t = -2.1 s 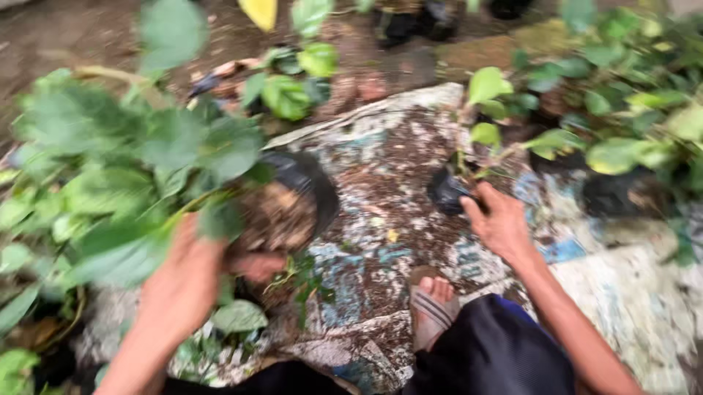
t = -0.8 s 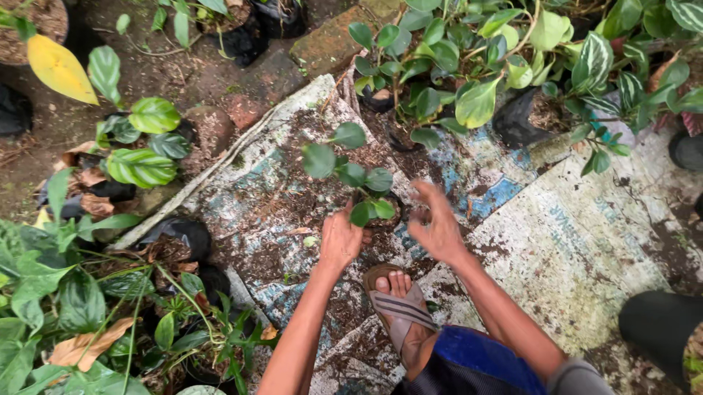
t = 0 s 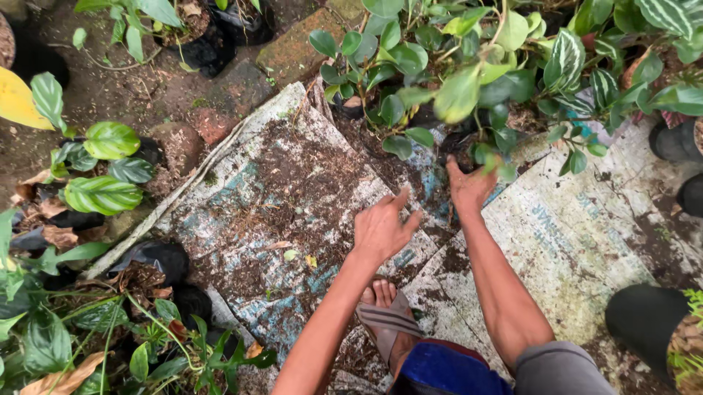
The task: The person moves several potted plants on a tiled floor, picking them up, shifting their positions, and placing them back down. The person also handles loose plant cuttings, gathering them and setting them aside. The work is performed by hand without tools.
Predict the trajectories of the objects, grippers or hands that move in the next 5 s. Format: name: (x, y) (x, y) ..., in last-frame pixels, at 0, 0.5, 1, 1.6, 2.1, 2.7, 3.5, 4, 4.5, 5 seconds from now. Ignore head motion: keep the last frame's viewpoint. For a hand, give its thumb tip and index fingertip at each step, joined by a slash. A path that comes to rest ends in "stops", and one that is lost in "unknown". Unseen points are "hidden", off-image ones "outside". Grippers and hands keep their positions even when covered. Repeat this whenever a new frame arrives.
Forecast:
dark-leaved peperomia in black bag: hidden hidden hidden outside outside (158, 376) (266, 275) (340, 204) (450, 187) (445, 186)
left hand: (418, 213)/(404, 187) (388, 243)/(383, 221) outside outside outside outside outside outside/(105, 389) (327, 277)/(330, 249) (420, 189)/(418, 146)
right hand: (448, 148)/(504, 135) (444, 163)/(496, 151) (279, 273)/(280, 267) outside outside outside unknown

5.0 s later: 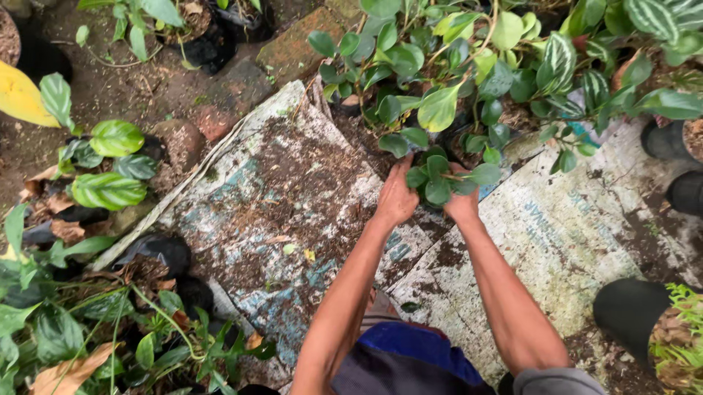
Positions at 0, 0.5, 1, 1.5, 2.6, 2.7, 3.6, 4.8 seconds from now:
dark-leaved peperomia in black bag: (435, 182) (438, 176) (444, 171) hidden hidden hidden hidden hidden
trailing vine with silvery leaves: hidden hidden hidden hidden (204, 360) (201, 372) outside outside
left hand: (409, 186)/(408, 143) (397, 187)/(387, 153) (376, 157)/(357, 124) outside/(16, 387) outside outside outside outside
right hand: (429, 173)/(438, 155) (462, 171)/(463, 172) (485, 165)/(477, 159) (291, 321)/(289, 312) (241, 307)/(243, 298) (243, 303)/(244, 295) (283, 301)/(283, 279) outside

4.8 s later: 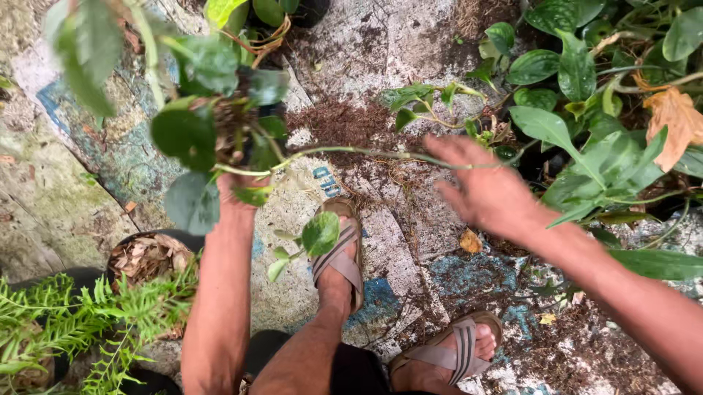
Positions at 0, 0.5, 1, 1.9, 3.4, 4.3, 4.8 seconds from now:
small sparse plant in black bag: (225, 126) (188, 139) (122, 129) (105, 88) (94, 75) stops
trailing vine with silvery leaves: (373, 153) (493, 28) (482, 35) (463, 46) (463, 46) (463, 46) (447, 53)
left hand: (221, 136)/(235, 125) (186, 153)/(198, 135) (102, 133)/(114, 116) (87, 110)/(119, 138) (379, 70)/(384, 57) (433, 150)/(436, 128) (434, 158)/(440, 136)
right hand: (433, 185)/(423, 133) (613, 80)/(620, 26) (630, 170)/(621, 141) (342, 157)/(349, 112) (454, 113)/(445, 93) (512, 32)/(530, 38) (506, 11)/(527, 9)

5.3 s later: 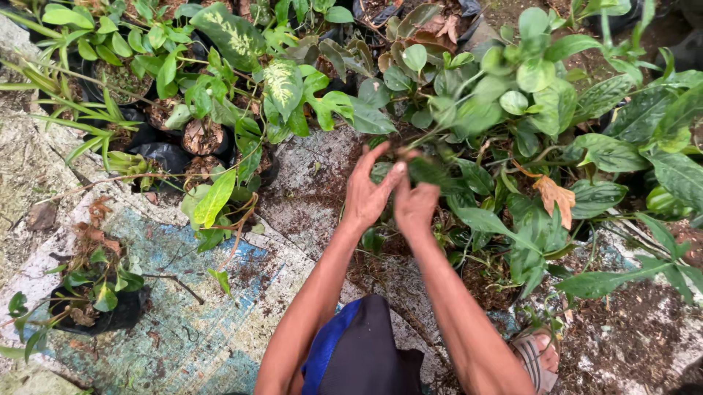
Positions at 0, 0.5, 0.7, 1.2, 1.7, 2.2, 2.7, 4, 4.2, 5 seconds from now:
large peperomia in white pot: (431, 99) (431, 99) (431, 99) (426, 115) (542, 30) outside outside outside outside outside
left hand: (402, 169)/(387, 144) (351, 184)/(350, 183) (351, 190)/(355, 187) (356, 188)/(359, 184) (390, 221)/(382, 195) outside outside outside/(606, 388) outside/(595, 392) (696, 334)/(668, 315)
right hand: (400, 167)/(399, 156) (435, 118)/(416, 126) (435, 107)/(424, 111) (433, 131)/(429, 135) (571, 20)/(568, 5) outside outside outside outside outside

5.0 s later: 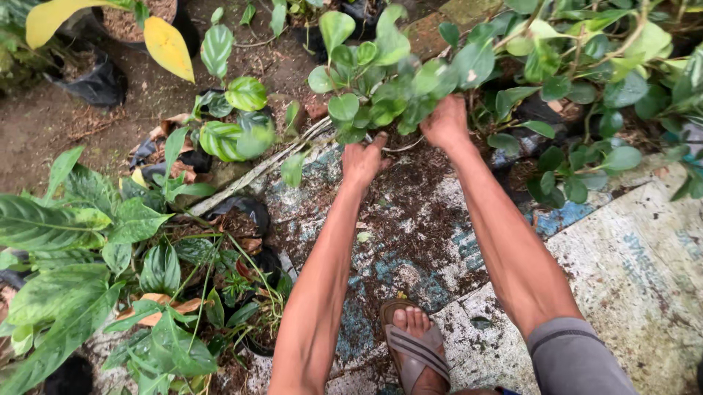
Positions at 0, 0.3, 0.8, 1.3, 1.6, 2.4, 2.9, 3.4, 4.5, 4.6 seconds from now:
large peperomia in white pot: (395, 110) (364, 140) (336, 114) (367, 100) (394, 101) (384, 113) (376, 104) (373, 107) (361, 102) (360, 102)
left hand: (380, 138)/(371, 141) (341, 162)/(341, 166) (311, 148)/(305, 142) (345, 128)/(332, 123) (373, 114)/(350, 108) (365, 121)/(340, 118) (357, 116)/(348, 118) (352, 122)/(338, 121) (341, 123)/(327, 117) (341, 124)/(325, 121)
right hand: (426, 108)/(432, 102) (396, 125)/(387, 115) (390, 118)/(383, 112) (382, 159)/(369, 146) (416, 146)/(413, 130) (415, 127)/(425, 108) (404, 142)/(412, 122) (403, 144)/(410, 115) (412, 111)/(419, 107) (424, 115)/(422, 112)

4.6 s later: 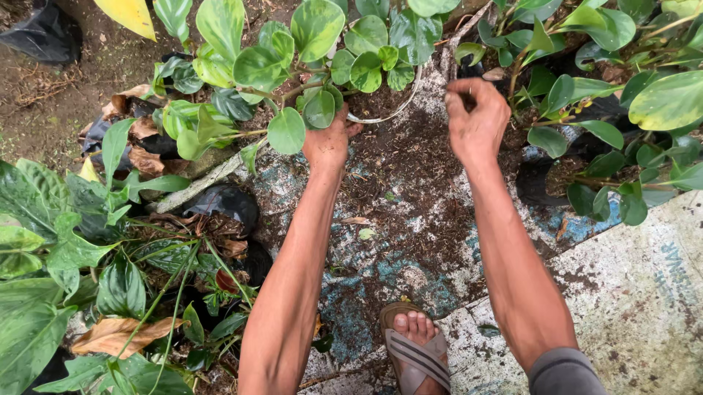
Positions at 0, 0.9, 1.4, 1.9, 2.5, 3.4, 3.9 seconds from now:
large peperomia in white pot: (371, 77) (428, 95) (418, 84) (424, 90) (405, 99) hidden hidden
small potted plant with pale round leaves: hidden hidden hidden hidden hidden (65, 303) (140, 272)
left hand: (346, 102)/(326, 95) (404, 106)/(394, 90) (395, 88)/(398, 83) (388, 92)/(389, 73) (377, 261)/(367, 242) (81, 343)/(70, 324) (129, 286)/(112, 267)
right hand: (450, 95)/(448, 90) (452, 89)/(468, 74) (464, 92)/(464, 87) (455, 106)/(469, 94) (389, 247)/(388, 240) (356, 208)/(366, 185) outside

